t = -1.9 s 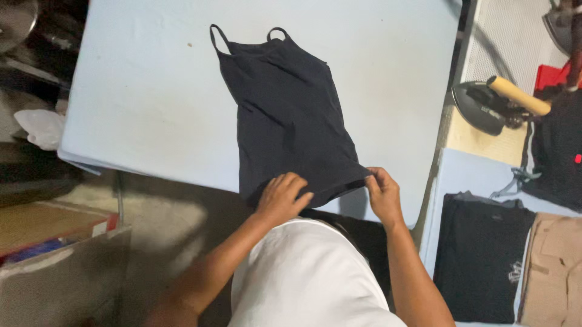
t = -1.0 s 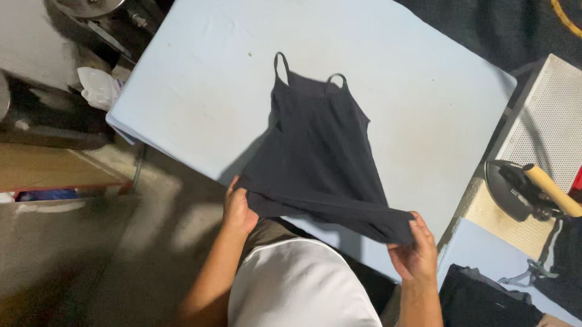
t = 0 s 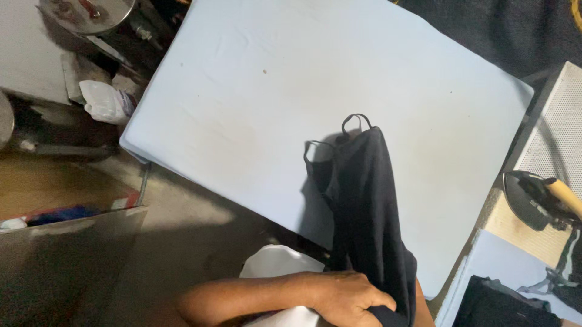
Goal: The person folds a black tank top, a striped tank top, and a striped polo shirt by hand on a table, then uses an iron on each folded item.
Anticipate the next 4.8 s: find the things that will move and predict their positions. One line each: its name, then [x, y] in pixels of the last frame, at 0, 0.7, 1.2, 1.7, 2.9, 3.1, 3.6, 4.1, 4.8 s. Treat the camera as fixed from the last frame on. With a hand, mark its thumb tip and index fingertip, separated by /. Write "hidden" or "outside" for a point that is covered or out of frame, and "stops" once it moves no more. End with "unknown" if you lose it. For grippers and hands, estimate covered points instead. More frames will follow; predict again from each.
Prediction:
black tank top: [368, 213] [347, 185] [354, 169] [363, 177] [376, 185] [368, 187] [375, 169] [458, 78] [344, 150]
left hand: outside/[395, 309] [265, 166]/[271, 166] [317, 195]/[321, 204] [330, 208]/[332, 200] [310, 127]/[305, 120] [286, 114]/[289, 97] [308, 118]/[307, 99] outside [263, 180]/[262, 173]
right hand: [334, 208]/[336, 203] [460, 175]/[477, 173] [315, 213]/[321, 206] [357, 223]/[359, 212] [513, 232]/[517, 233] [491, 222]/[497, 223] [478, 215]/[480, 203] outside [374, 242]/[367, 231]

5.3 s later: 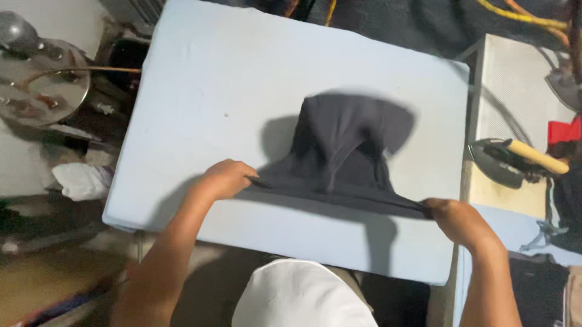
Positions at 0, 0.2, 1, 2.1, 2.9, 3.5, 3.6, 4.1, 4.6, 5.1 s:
black tank top: [344, 150] [340, 189] [336, 116] [344, 171] [347, 177] [317, 245] [353, 266] [339, 166] [333, 170] [330, 169]
left hand: [249, 180]/[260, 175] [237, 180]/[245, 174] [218, 167]/[209, 157] [328, 283]/[325, 274] [343, 99]/[345, 95] [246, 256]/[243, 244] [248, 252]/[242, 240] [269, 119]/[264, 99] [239, 190]/[224, 183] [285, 211]/[277, 207]
right hand: [436, 206]/[426, 202] [486, 220]/[464, 209] [478, 191]/[474, 170] [446, 211]/[440, 209] [429, 206]/[432, 208] [471, 292]/[472, 287] [495, 285]/[493, 277] [439, 133]/[447, 124] [399, 228]/[410, 230] [398, 230]/[398, 237]

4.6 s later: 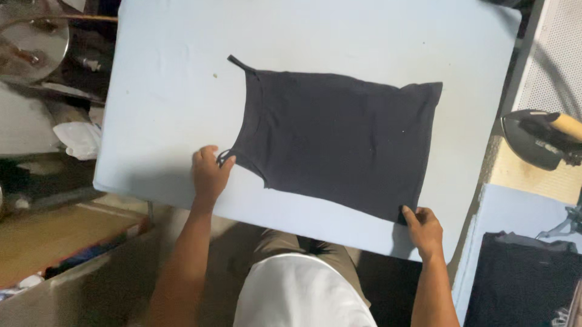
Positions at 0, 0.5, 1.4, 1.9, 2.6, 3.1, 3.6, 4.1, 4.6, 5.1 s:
black tank top: [336, 141] [334, 140] [338, 154] [337, 158] [338, 155] [337, 152] [335, 151] [324, 149] [327, 152] [341, 155]
left hand: [231, 159]/[215, 151] [279, 184]/[271, 180] [267, 206]/[255, 207] [339, 92]/[337, 79] [299, 99]/[288, 86] [232, 69]/[226, 77] [234, 78]/[228, 76] [237, 159]/[230, 158] [227, 159]/[218, 150] [265, 208]/[271, 198]
right hand: [406, 209]/[417, 211] [404, 211]/[403, 218] [411, 231]/[422, 231] [432, 111]/[438, 106] [397, 126]/[416, 108] [396, 125]/[418, 107] [395, 126]/[418, 108] [328, 138]/[334, 118] [241, 196]/[240, 167] [382, 241]/[392, 222]

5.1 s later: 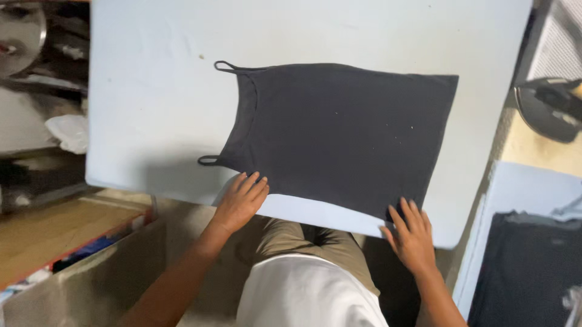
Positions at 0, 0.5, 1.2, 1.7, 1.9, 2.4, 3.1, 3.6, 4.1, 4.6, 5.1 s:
black tank top: [338, 138] [344, 127] [342, 124] [343, 122] [343, 134] [339, 140] [330, 139] [329, 138] [329, 138] [319, 138] [332, 143]
left hand: [260, 197]/[266, 187] [270, 160]/[269, 157] [285, 140]/[272, 132] [307, 66]/[306, 67] [303, 88]/[302, 88] [293, 128]/[302, 118] [215, 86]/[218, 78] [225, 175]/[218, 165] [209, 131]/[203, 125] [403, 192]/[416, 180] [401, 195]/[403, 183]
right hand: [383, 227]/[393, 208] [430, 189]/[431, 184] [432, 160]/[448, 149] [450, 85]/[448, 83] [459, 123]/[455, 117] [438, 143]/[446, 128] [415, 136]/[431, 115] [415, 134]/[431, 114] [423, 132]/[438, 111] [436, 127]/[444, 117] [437, 138]/[432, 135]

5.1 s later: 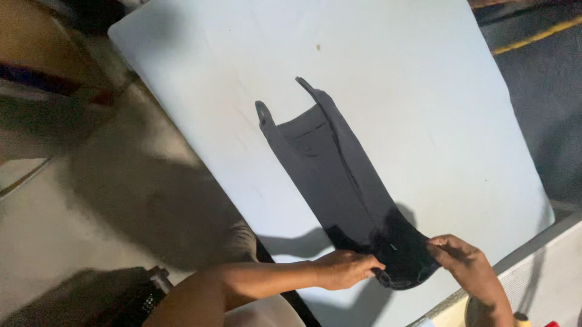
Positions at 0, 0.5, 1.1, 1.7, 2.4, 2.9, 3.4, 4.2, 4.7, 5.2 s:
black tank top: [341, 186] [325, 168] [303, 139] [309, 136] stops
black iron with yellow handle: [522, 321] [522, 321] [522, 321] [522, 321] [522, 321] [549, 306] [465, 228] [296, 73] [275, 99] [344, 118]
left hand: [373, 278]/[380, 268] [281, 150]/[281, 152] [251, 125]/[249, 127] [324, 121]/[328, 85] [345, 194]/[355, 154] [347, 211]/[356, 170] [290, 174]/[288, 140] [264, 154]/[255, 119] [206, 116]/[196, 91] [217, 101]/[212, 87]
right hand: [432, 250]/[429, 244] [335, 118]/[334, 118] [302, 77]/[308, 71] [314, 158]/[346, 136] [376, 153]/[380, 157] [523, 298]/[559, 295] unknown

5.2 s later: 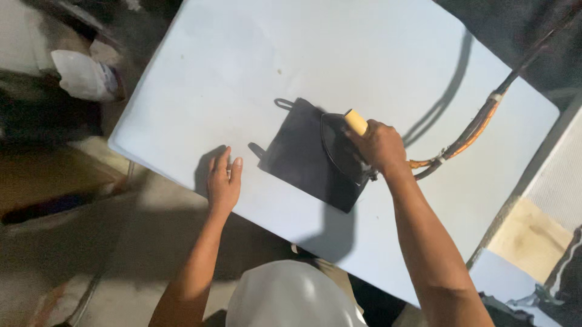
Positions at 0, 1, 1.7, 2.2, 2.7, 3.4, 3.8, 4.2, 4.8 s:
black tank top: [314, 156] [314, 156] [314, 156] [314, 156] [314, 156] [327, 194] [362, 198] [360, 192] [365, 197]
black iron with yellow handle: [353, 147] [405, 178] [549, 243] [545, 240] [554, 226] stops
left hand: [240, 161]/[229, 149] [255, 160]/[252, 153] [270, 160]/[254, 151] [282, 182]/[272, 160] [270, 177]/[288, 161] [276, 187]/[288, 179] [327, 166]/[328, 162] [332, 158]/[322, 148] [336, 188]/[332, 161]
right hand: [345, 134]/[366, 138] [382, 170]/[394, 170] [538, 225]/[552, 234] [542, 232]/[555, 238] [399, 202]/[385, 186] [390, 219]/[360, 198] [408, 210]/[401, 211] [407, 202]/[405, 203] [406, 194]/[419, 179]

